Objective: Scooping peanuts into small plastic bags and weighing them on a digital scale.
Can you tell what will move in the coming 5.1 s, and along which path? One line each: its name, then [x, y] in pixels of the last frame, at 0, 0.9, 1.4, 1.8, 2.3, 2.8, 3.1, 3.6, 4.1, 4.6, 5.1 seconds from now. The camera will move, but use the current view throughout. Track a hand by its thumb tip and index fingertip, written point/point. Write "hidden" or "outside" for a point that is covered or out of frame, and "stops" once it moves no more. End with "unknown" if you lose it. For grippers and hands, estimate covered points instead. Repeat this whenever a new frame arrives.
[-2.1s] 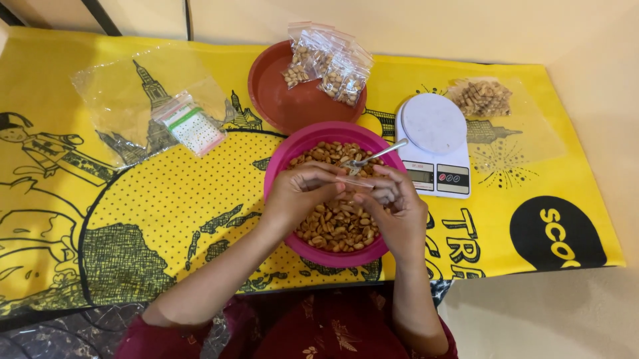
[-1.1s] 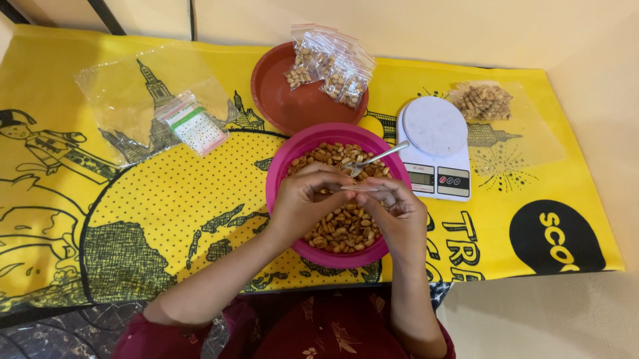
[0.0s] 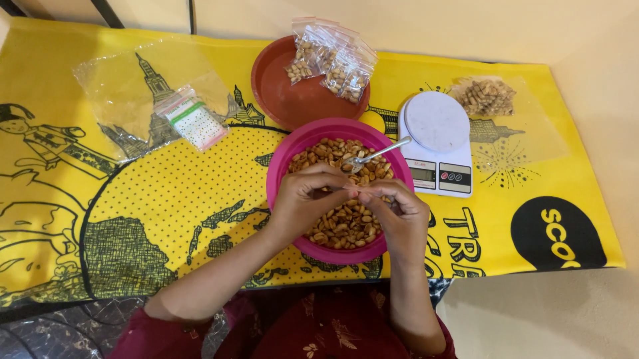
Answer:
small zip bag of peanuts: [361, 193] [358, 193] [360, 198] [364, 200] [362, 192] [356, 170] [359, 169] [364, 173] [357, 173] [352, 172] [356, 175]
left hand: [352, 190]/[355, 184] [350, 190]/[353, 184] [352, 192]/[356, 191] [350, 191]/[354, 189] [364, 215]/[364, 194] [358, 197]/[349, 164] [358, 197]/[351, 168] [357, 207]/[352, 173] [354, 194]/[352, 173] [348, 187]/[347, 171] [353, 196]/[350, 178]
right hand: [360, 192]/[363, 188] [357, 193]/[355, 187] [370, 193]/[365, 190] [380, 194]/[378, 190] [384, 185]/[383, 177] [353, 195]/[360, 178] [355, 192]/[364, 174] [360, 195]/[364, 181] [358, 188]/[364, 169] [351, 199]/[362, 175] [357, 189]/[362, 177]

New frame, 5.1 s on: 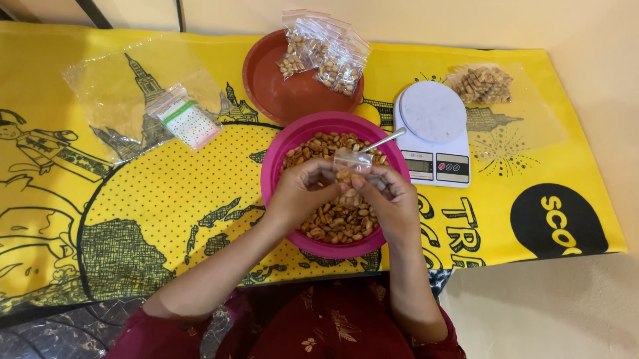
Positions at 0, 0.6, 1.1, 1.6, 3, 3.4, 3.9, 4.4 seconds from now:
small zip bag of peanuts: [350, 169] [353, 172] [356, 172] [360, 179] [355, 161] [354, 163] [392, 171] [528, 122]
left hand: [347, 189]/[345, 171] [346, 187]/[347, 173] [343, 180]/[346, 170] [349, 186]/[351, 172] [346, 189]/[340, 154] [349, 192]/[343, 161] [349, 179]/[344, 157] [215, 106]/[221, 107]
right hand: [352, 182]/[356, 170] [350, 184]/[359, 174] [359, 180]/[374, 161] [350, 184]/[369, 154] [354, 185]/[374, 153] [354, 186]/[375, 154] [384, 177]/[405, 145] [531, 127]/[530, 123]

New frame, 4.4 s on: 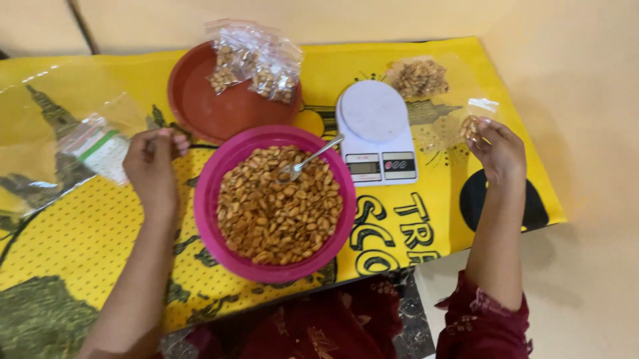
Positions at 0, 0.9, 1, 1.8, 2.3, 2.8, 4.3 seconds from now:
small zip bag of peanuts: [475, 122] [435, 79] [435, 77] [444, 90] [427, 49] stops
small zip bag of peanuts: [277, 74] [277, 74] [277, 74] [277, 74] [277, 74] [330, 79] [399, 110]
left hand: [164, 132]/[171, 131] [162, 169]/[169, 170] [161, 168]/[168, 169] [172, 169]/[177, 168] [210, 150]/[218, 152] [236, 132]/[245, 135] [224, 117]/[234, 121]
right hand: [480, 126]/[479, 122] [446, 93]/[447, 91] [449, 92]/[450, 89] [463, 107]/[463, 99] [361, 99]/[356, 86] [352, 89]/[352, 67] [475, 118]/[466, 116]

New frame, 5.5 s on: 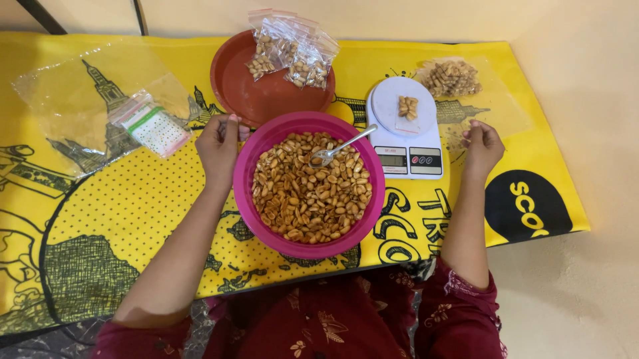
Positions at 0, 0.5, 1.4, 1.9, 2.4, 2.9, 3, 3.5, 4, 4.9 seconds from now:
small zip bag of peanuts: [407, 113] [407, 113] [407, 113] [409, 121] [407, 117] [408, 115] [410, 112] [334, 160] [304, 167] [305, 161]
left hand: [231, 117]/[241, 121] [232, 118]/[242, 122] [227, 116]/[237, 119] [223, 113]/[233, 116] [223, 114]/[233, 117] [218, 111]/[229, 115] [217, 110]/[227, 113] [290, 160]/[286, 122] [297, 171]/[295, 151] [293, 160]/[284, 152]
right hand: [475, 125]/[472, 121] [459, 124]/[467, 118] [423, 123]/[421, 116] [411, 144]/[407, 138] [404, 136]/[404, 129] [405, 130]/[406, 128] [417, 122]/[415, 119] [353, 151]/[348, 128] [316, 162]/[319, 152] [310, 171]/[308, 161]

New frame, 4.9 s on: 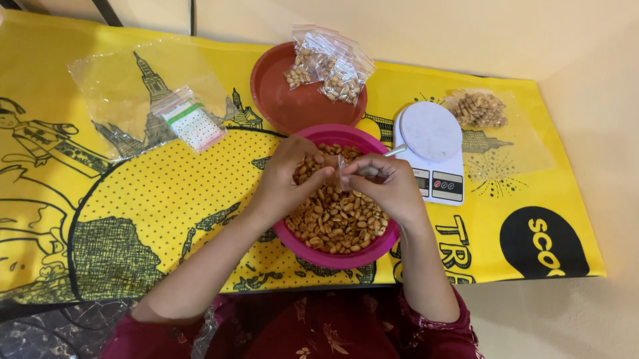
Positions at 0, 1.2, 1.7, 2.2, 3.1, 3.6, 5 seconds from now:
small zip bag of peanuts: [335, 172] [336, 171] [336, 167] [345, 184] [342, 180] [343, 179] [333, 174]
metal spoon: [389, 154] [389, 154] [389, 154] [389, 154] [389, 154] [389, 154] [401, 180]
left hand: [331, 169]/[322, 160] [327, 175]/[326, 187] [329, 178]/[318, 157] [346, 198]/[346, 168] [337, 187]/[335, 169] [338, 186]/[338, 173] [326, 175]/[328, 165]
right hand: [344, 181]/[342, 172] [347, 170]/[351, 172] [364, 171]/[356, 172] [370, 184]/[358, 183] [361, 200]/[352, 188] [359, 193]/[358, 183] [440, 187]/[433, 180]

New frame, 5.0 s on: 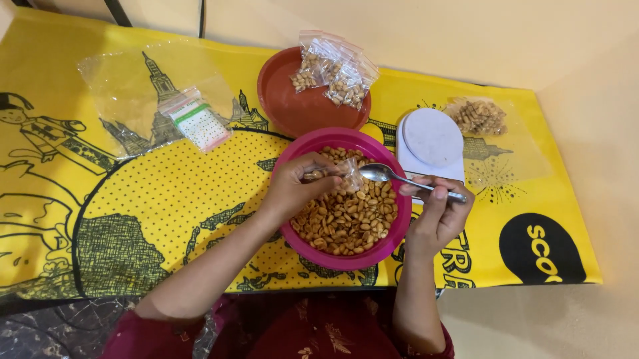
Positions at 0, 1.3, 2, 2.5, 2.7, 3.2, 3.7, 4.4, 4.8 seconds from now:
small zip bag of peanuts: [340, 177] [345, 184] [345, 184] [338, 168] [333, 161] [340, 163] [359, 188] [358, 191] [350, 189]
left hand: [334, 177]/[336, 167] [346, 185]/[347, 167] [344, 187]/[346, 166] [337, 175]/[335, 155] [333, 163]/[331, 153] [337, 170]/[338, 152] [353, 195]/[353, 176] [346, 190]/[351, 187] [344, 188]/[345, 170]
right hand: [446, 191]/[439, 184] [439, 183]/[441, 178] [437, 183]/[440, 180] [435, 182]/[439, 175] [423, 183]/[428, 177] [427, 181]/[451, 172] [355, 187]/[357, 179] [362, 196]/[367, 188] [350, 197]/[357, 185]

